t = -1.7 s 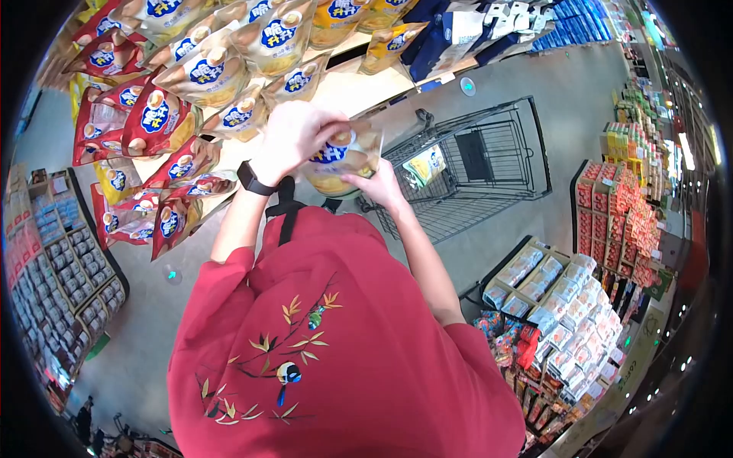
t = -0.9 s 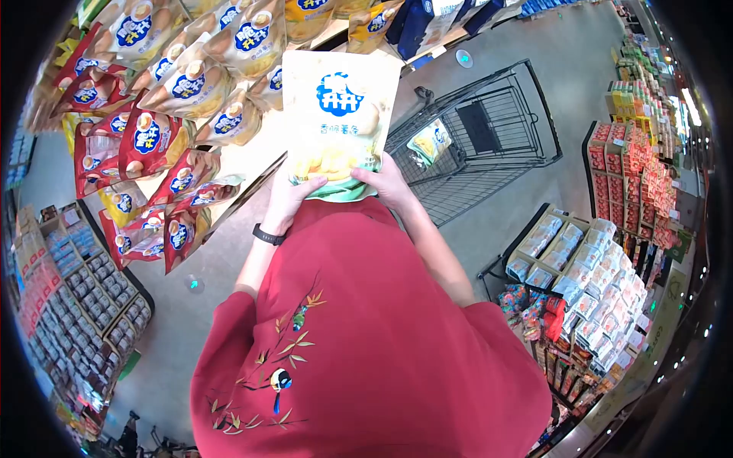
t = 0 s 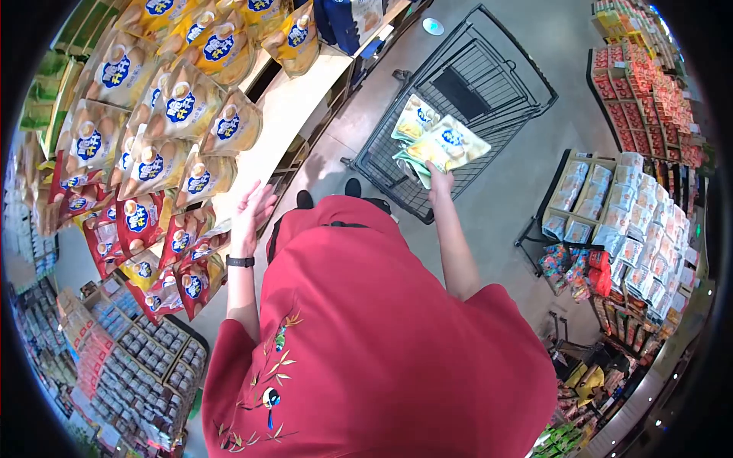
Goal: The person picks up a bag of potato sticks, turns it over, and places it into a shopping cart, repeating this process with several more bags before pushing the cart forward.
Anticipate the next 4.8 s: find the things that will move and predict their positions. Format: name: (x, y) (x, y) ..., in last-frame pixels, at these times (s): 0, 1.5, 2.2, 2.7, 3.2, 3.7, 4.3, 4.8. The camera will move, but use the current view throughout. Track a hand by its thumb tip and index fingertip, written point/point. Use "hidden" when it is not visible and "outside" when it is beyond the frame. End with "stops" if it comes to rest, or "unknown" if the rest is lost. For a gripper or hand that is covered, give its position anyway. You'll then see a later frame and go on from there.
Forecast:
cream potato sticks bag: (444, 147) (405, 145) stops
cream potato sticks bag: (233, 124) (243, 123) (343, 135) (441, 132) (420, 138) (433, 166) (426, 160) (426, 163)
left hand: (260, 191)/(260, 182) (226, 136)/(216, 127) (304, 120)/(306, 117) (411, 141)/(394, 77) (407, 185)/(407, 172) (396, 180)/(387, 165) (313, 197)/(308, 188) (209, 192)/(192, 184)
right hand: (428, 160)/(437, 159) (412, 177)/(422, 175) (381, 169)/(400, 121) (451, 170)/(456, 156) (439, 199)/(445, 178) (439, 191)/(436, 186) (424, 179)/(425, 183) (402, 193)/(411, 190)

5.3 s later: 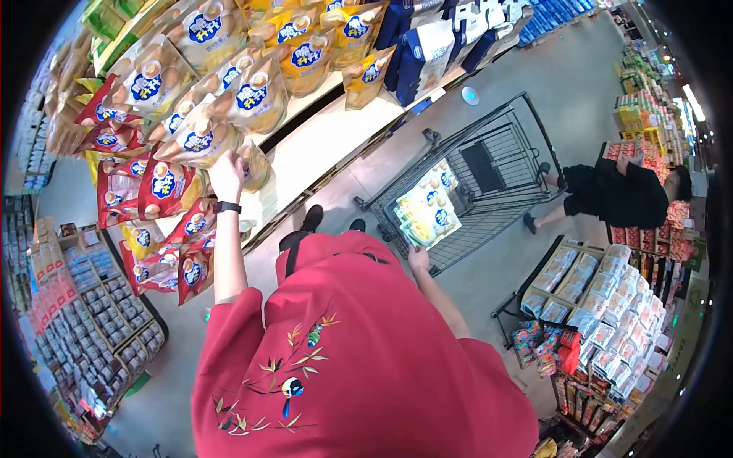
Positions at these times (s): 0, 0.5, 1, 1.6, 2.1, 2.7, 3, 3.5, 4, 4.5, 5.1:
cream potato sticks bag: (252, 166) (293, 167) (368, 185) (382, 158) (388, 171) (443, 218) (433, 204) (426, 203) stops
left hand: (240, 159)/(233, 150) (281, 155)/(275, 159) (364, 160)/(370, 153) (374, 200)/(373, 186) (383, 210)/(381, 197) (374, 221)/(360, 208) (355, 227)/(339, 215) (288, 201)/(272, 195) (233, 115)/(205, 116) (230, 116)/(217, 118) (264, 131)/(254, 134)
right hand: (410, 245)/(417, 247) (412, 231)/(423, 227) (379, 213)/(390, 189) (400, 205)/(404, 191) (405, 222)/(410, 202) (437, 230)/(441, 231) (429, 225)/(434, 226) (415, 243)/(415, 244) (424, 239)/(427, 240) (414, 231)/(416, 230) (398, 228)/(401, 226)

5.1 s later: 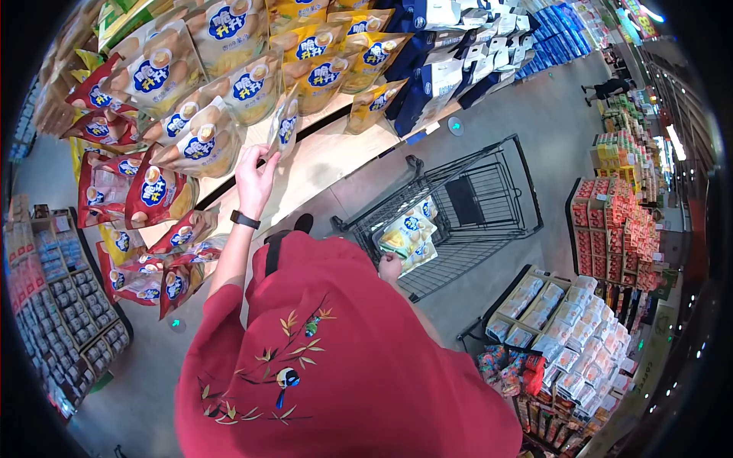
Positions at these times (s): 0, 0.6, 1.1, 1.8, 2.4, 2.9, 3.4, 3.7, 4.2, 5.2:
cream potato sticks bag: (284, 126) (380, 180) (430, 158) (463, 180) (425, 240) (428, 236) (428, 236) (428, 236) hidden hidden
cream potato sticks bag: (204, 145) (204, 145) (204, 145) (204, 145) (204, 145) (215, 149) (335, 194) (378, 200) (393, 196) (416, 230)
left hand: (276, 153)/(265, 154) (349, 150)/(351, 144) (370, 203)/(375, 181) (361, 195)/(359, 172) (223, 146)/(212, 130) (212, 133)/(206, 127) (342, 175)/(339, 170) (407, 177)/(406, 170) (365, 217)/(369, 198) (403, 251)/(403, 240)
right hand: (384, 257)/(387, 255) (385, 230)/(390, 211) (396, 208)/(405, 192) (416, 226)/(426, 213) (409, 251)/(409, 252) (398, 259)/(405, 262) (384, 233)/(406, 207) (384, 234)/(395, 213) (412, 232)/(417, 220) (421, 267)/(434, 257)

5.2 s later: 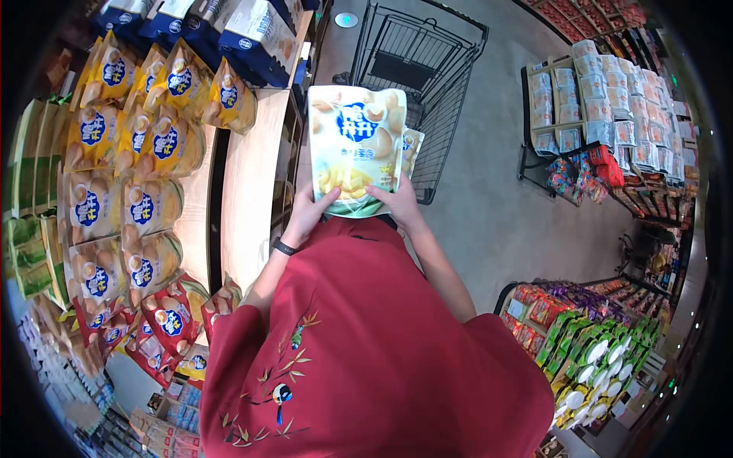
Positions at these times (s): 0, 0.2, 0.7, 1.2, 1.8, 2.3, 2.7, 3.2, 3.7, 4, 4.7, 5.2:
cream potato sticks bag: (356, 149) (392, 144) (398, 140) (376, 142) stops
cream potato sticks bag: (152, 207) (152, 207) (152, 207) (152, 207) (152, 207) (149, 204) (153, 204) (156, 208) (174, 235) (191, 232) (299, 187) (347, 166)
left hand: (337, 192)/(335, 179) (331, 194)/(325, 181) (327, 216)/(321, 206) (292, 216)/(286, 208) (174, 239)/(169, 239) (137, 232)/(127, 246) (137, 229)/(127, 245) (142, 233)/(146, 243) (148, 263)/(148, 274) (165, 269)/(164, 280) (270, 207)/(257, 212) (332, 158)/(324, 155)
right hand: (368, 189)/(376, 165) (398, 173)/(406, 158) (407, 155)/(412, 153) (408, 186)/(414, 181) (392, 187)/(400, 182) (391, 180)/(399, 175) (389, 188)/(396, 182) (390, 187)/(396, 182) (390, 186)/(394, 181) (376, 173)/(381, 167) (361, 209)/(346, 178) (398, 205)/(395, 192)

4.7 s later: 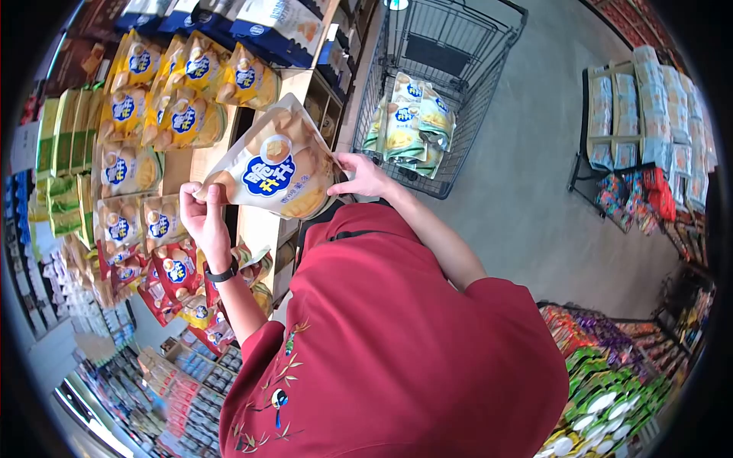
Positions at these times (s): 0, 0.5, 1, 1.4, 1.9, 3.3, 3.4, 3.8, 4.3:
cream potato sticks bag: (278, 166) (331, 149) (366, 121) (365, 123) (371, 123) (397, 128) stops
cream potato sticks bag: (164, 222) (164, 222) (164, 222) (164, 222) (164, 222) (164, 222) (164, 222) (164, 222) (177, 211)
left hand: (213, 184)/(203, 187) (272, 141)/(269, 139) (360, 179)/(351, 152) (357, 176)/(351, 153) (336, 163)/(331, 147) (238, 209)/(239, 205) (224, 210)/(225, 206) (157, 215)/(150, 215) (146, 205)/(143, 204)
right hand: (331, 193)/(323, 161) (374, 194)/(376, 179) (395, 179)/(395, 166) (388, 180)/(392, 151) (383, 165)/(387, 149) (409, 160)/(415, 163) (409, 169)/(414, 168) (411, 166)/(421, 162) (406, 176)/(417, 171)

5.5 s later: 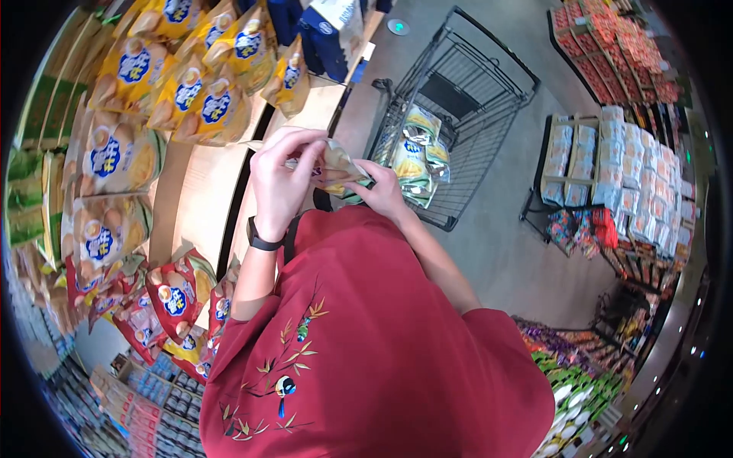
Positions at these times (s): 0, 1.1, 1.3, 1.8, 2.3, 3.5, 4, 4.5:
cream potato sticks bag: (334, 168) (411, 162) (421, 172) (423, 157) stops
dark wire shopping cart: (442, 117) (442, 117) (442, 117) (436, 132) (431, 139) (429, 146) stops
left hand: (317, 145)/(321, 134) (405, 186)/(404, 175) (410, 188)/(403, 181) (403, 177)/(384, 159) (394, 174)/(390, 172) (394, 183)/(389, 181) stops
right hand: (348, 185)/(352, 162) (426, 199)/(429, 187) (437, 199)/(437, 192) (439, 177)/(442, 179) (434, 213)/(439, 219) (439, 220)/(442, 223) stops

